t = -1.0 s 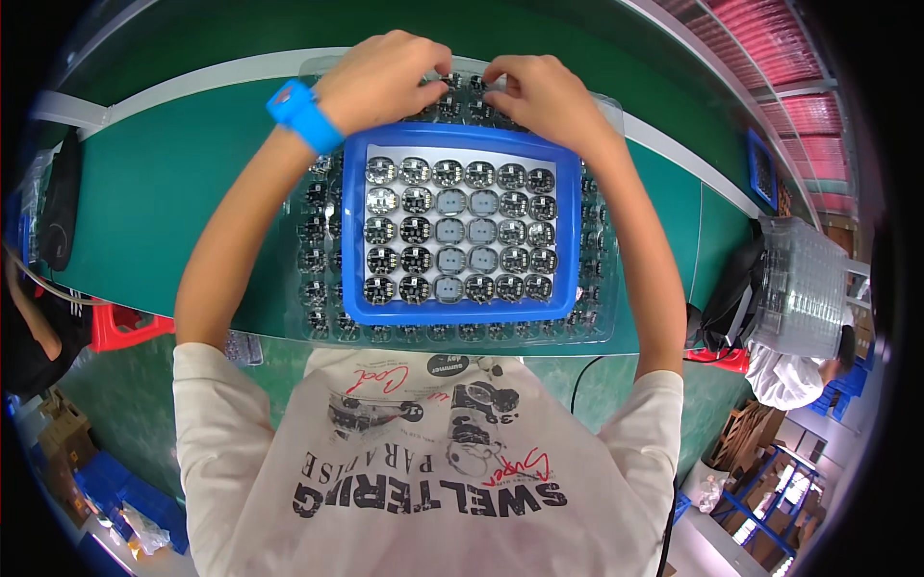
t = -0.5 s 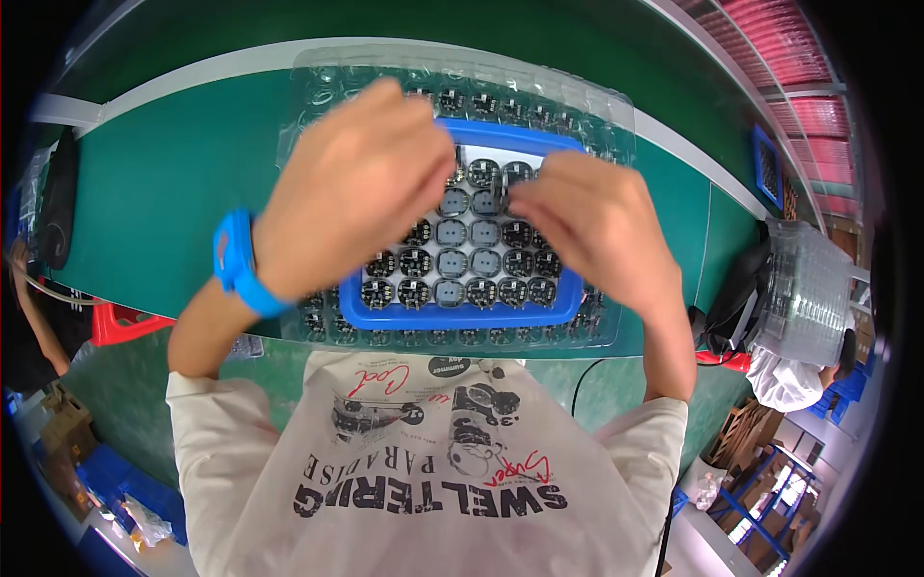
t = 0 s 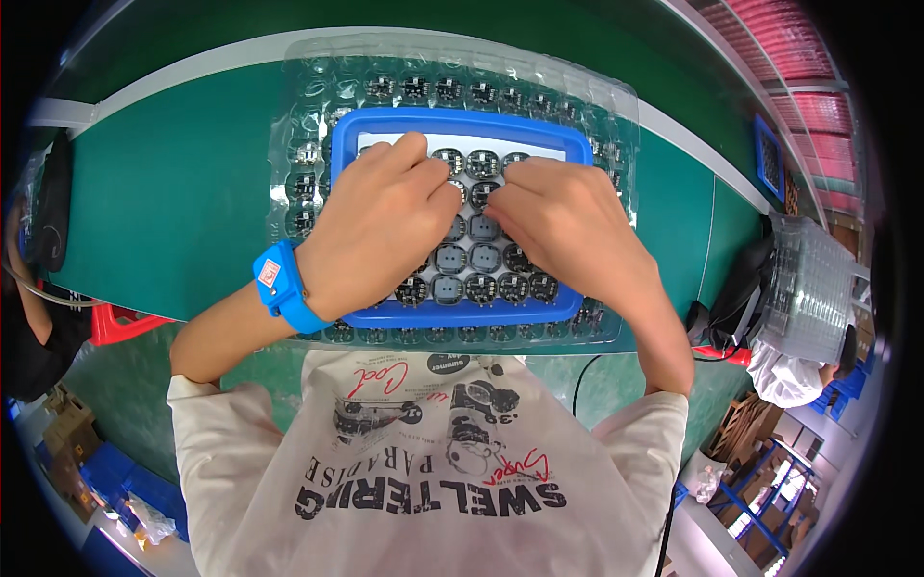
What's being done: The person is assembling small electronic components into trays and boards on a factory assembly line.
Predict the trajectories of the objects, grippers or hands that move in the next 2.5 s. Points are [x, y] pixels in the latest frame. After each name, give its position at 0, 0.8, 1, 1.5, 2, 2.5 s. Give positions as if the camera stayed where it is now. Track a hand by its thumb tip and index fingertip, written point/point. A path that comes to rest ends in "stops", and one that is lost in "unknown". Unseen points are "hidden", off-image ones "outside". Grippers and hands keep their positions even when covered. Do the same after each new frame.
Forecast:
small round black circuit board: [567, 113] [567, 113] [567, 113] [567, 113] [570, 113] [553, 162]
left hand: [429, 220]/[426, 213] [434, 220]/[432, 215] [434, 220]/[432, 215] [435, 223]/[433, 216] [384, 88]/[379, 77] [371, 81]/[365, 76]
right hand: [499, 216]/[522, 212] [505, 217]/[515, 214] [503, 217]/[509, 212] [503, 218]/[508, 214] [584, 119]/[580, 108] [577, 175]/[575, 164]

